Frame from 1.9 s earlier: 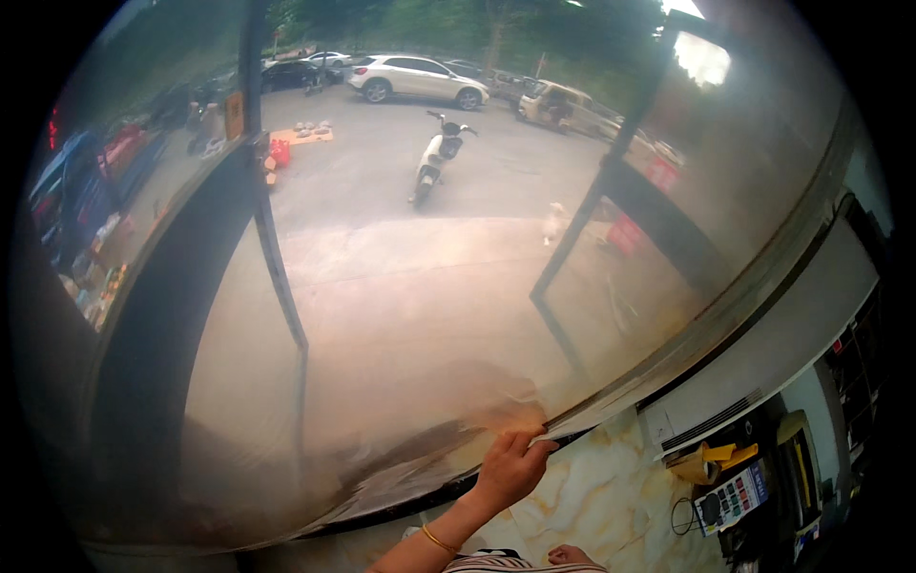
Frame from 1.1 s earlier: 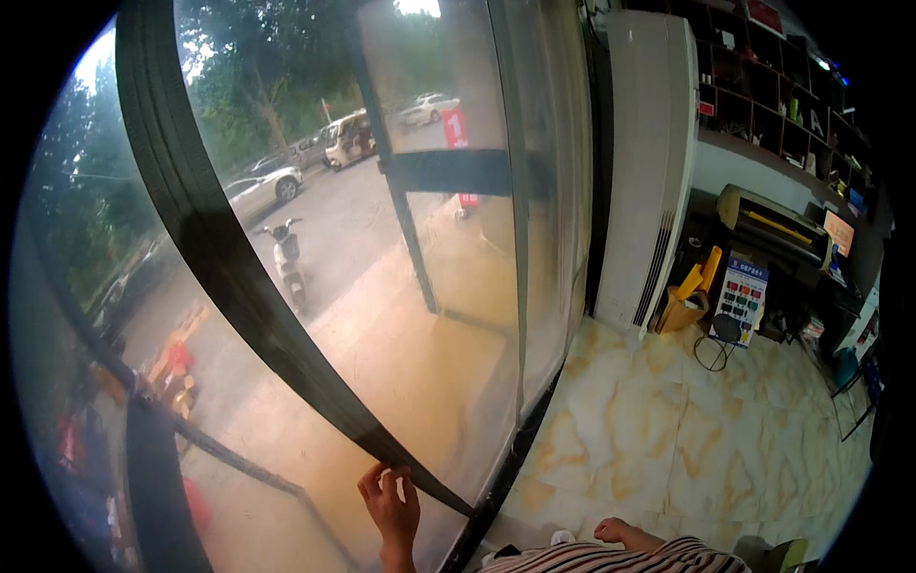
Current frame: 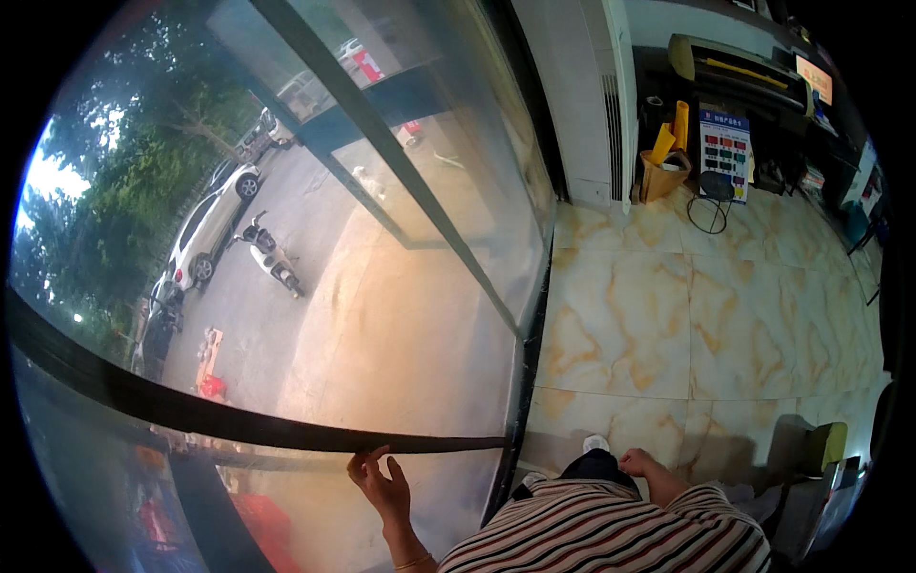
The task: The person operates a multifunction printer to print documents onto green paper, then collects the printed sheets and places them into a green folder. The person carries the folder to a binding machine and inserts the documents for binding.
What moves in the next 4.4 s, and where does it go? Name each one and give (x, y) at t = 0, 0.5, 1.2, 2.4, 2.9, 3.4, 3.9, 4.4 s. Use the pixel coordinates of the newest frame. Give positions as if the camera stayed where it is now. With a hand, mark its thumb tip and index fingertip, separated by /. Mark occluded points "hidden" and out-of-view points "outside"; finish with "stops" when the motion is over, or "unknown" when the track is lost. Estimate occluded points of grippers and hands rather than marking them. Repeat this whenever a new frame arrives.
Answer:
clear plastic door curtain with dark edging: (265, 427) (801, 545) stops
left hand: (393, 462)/(387, 451) (502, 451)/(495, 446) (549, 355)/(546, 360) (635, 340)/(629, 348) (711, 288)/(706, 293) (803, 244)/(798, 245) (852, 279)/(848, 278) unknown
right hand: (617, 467)/(621, 466) (647, 453)/(650, 452) (680, 481)/(690, 482) (783, 413)/(789, 418) (812, 402)/(815, 408) (819, 406)/(814, 411) (875, 388)/(873, 394) (867, 409)/(867, 414)

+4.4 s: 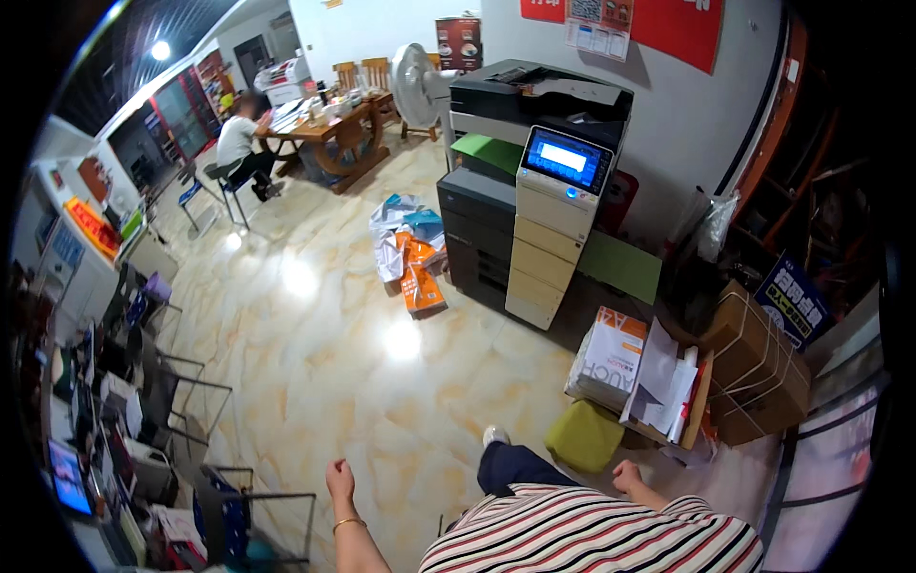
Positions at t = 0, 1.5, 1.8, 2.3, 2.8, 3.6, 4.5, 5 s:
left hand: (345, 461)/(344, 462) (502, 131)/(493, 121) (503, 134)/(496, 120) (503, 149)/(503, 141) (506, 149)/(507, 141) (519, 147)/(524, 140) (520, 149)/(524, 141) (514, 149)/(516, 141)
right hand: (613, 480)/(616, 474) (508, 127)/(509, 117) (508, 127)/(507, 116) (508, 141)/(519, 139) (513, 133)/(523, 130) (522, 123)/(527, 130) (529, 115)/(536, 115) (509, 117)/(518, 117)

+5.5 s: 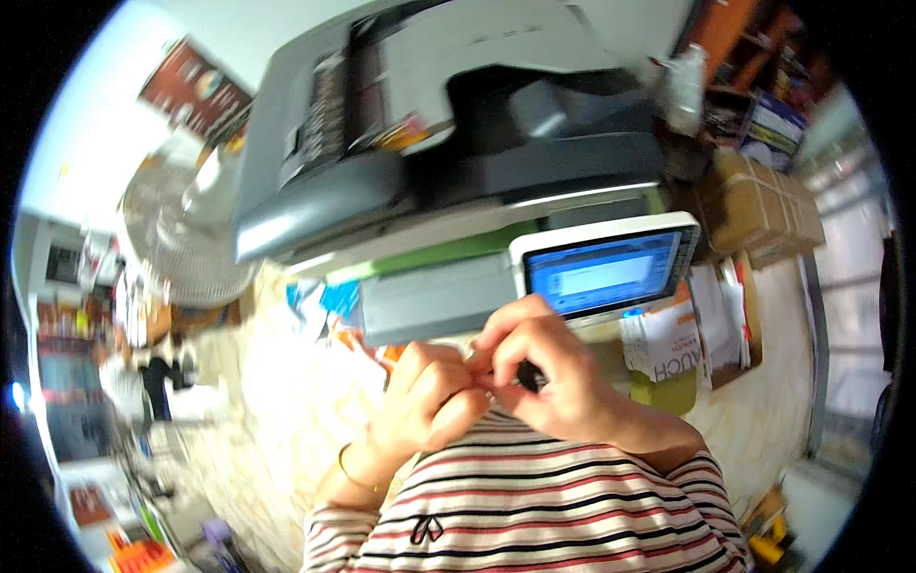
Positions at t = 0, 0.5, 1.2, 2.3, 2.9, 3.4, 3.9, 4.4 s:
left hand: (476, 404)/(473, 399) (450, 410)/(428, 429) (443, 415)/(424, 433) (418, 391)/(392, 413) (439, 390)/(416, 419) (448, 419)/(433, 434) (452, 436)/(437, 443) (452, 430)/(436, 443)
right hand: (490, 383)/(511, 380) (443, 403)/(447, 400) (433, 408)/(436, 411) (408, 392)/(424, 398) (431, 383)/(441, 369) (443, 405)/(440, 382) stops

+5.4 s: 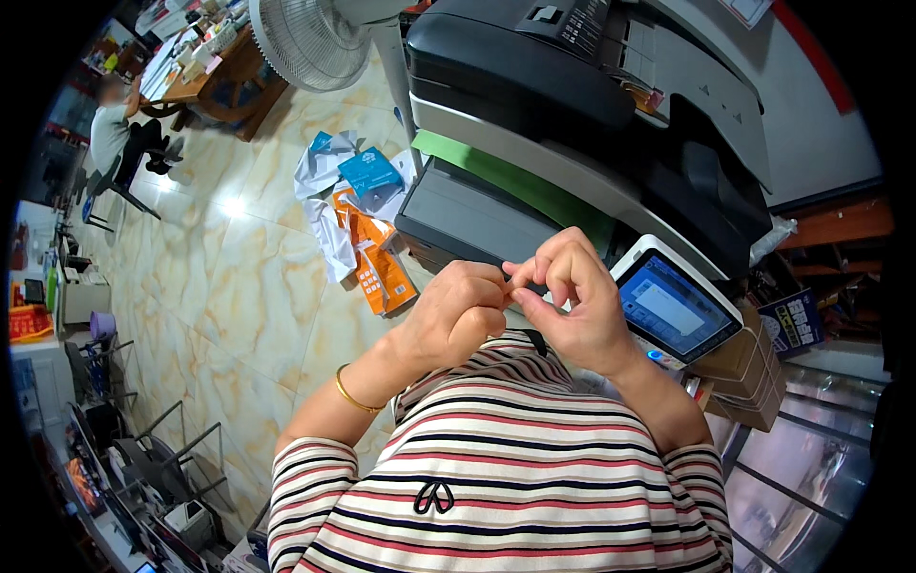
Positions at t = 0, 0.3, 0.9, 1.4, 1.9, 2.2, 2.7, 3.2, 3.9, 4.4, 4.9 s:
left hand: (506, 321)/(493, 318) (503, 325)/(488, 320) (502, 302)/(487, 316) (513, 286)/(489, 310) (507, 318)/(495, 315) (522, 270)/(480, 267) (520, 264)/(477, 254) (514, 266)/(477, 253) (515, 270)/(483, 269) (506, 285)/(492, 290) (505, 292)/(496, 304)
right hand: (523, 291)/(560, 295) (516, 291)/(553, 297) (519, 287)/(557, 303) (520, 279)/(557, 297) (518, 282)/(550, 296) (528, 272)/(564, 293) (530, 268)/(552, 289) (533, 282)/(553, 292) (530, 261)/(566, 263) (525, 275)/(557, 268) (521, 274)/(551, 276)

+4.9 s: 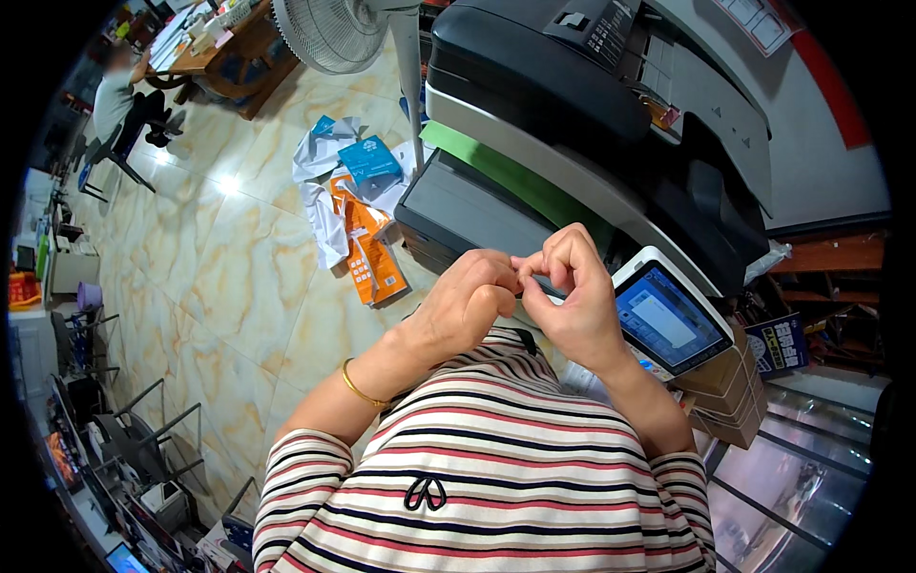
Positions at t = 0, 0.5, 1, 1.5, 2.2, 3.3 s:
left hand: (507, 291)/(500, 303) (509, 310)/(497, 307) (514, 287)/(495, 297) (521, 277)/(485, 274) (532, 282)/(502, 285) (520, 259)/(493, 250)
right hand: (526, 275)/(557, 279) (520, 278)/(555, 282) (524, 277)/(560, 280) (534, 270)/(570, 270) (546, 265)/(579, 273) (544, 258)/(571, 262)

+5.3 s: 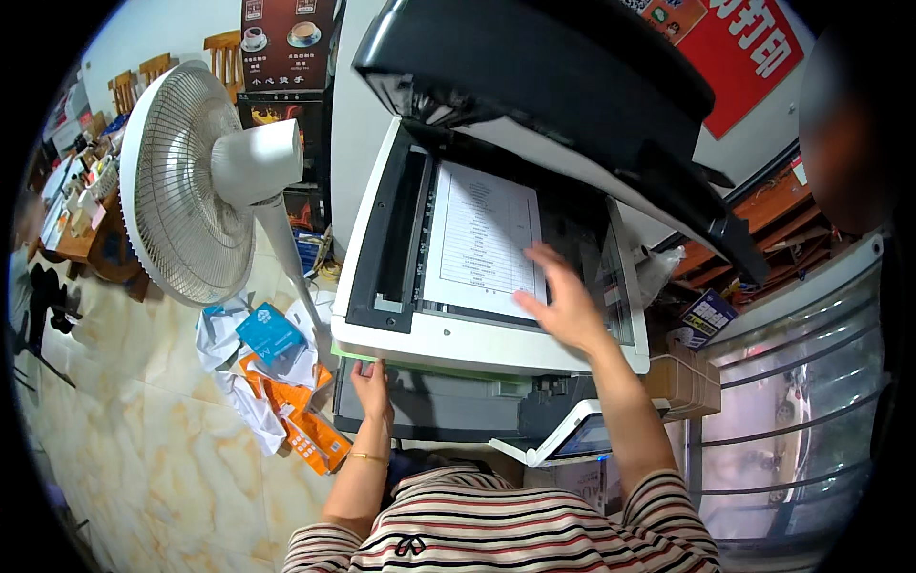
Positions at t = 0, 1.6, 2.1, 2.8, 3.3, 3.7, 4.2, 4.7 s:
large green cover sheet: (422, 368) outside hidden hidden hidden hidden hidden hidden
white printed document: (484, 241) (507, 266) outside (108, 554) hidden hidden hidden hidden
left hand: (379, 361)/(362, 360) outside unknown
right hand: (517, 297)/(532, 252) (610, 330)/(586, 300) outside unknown

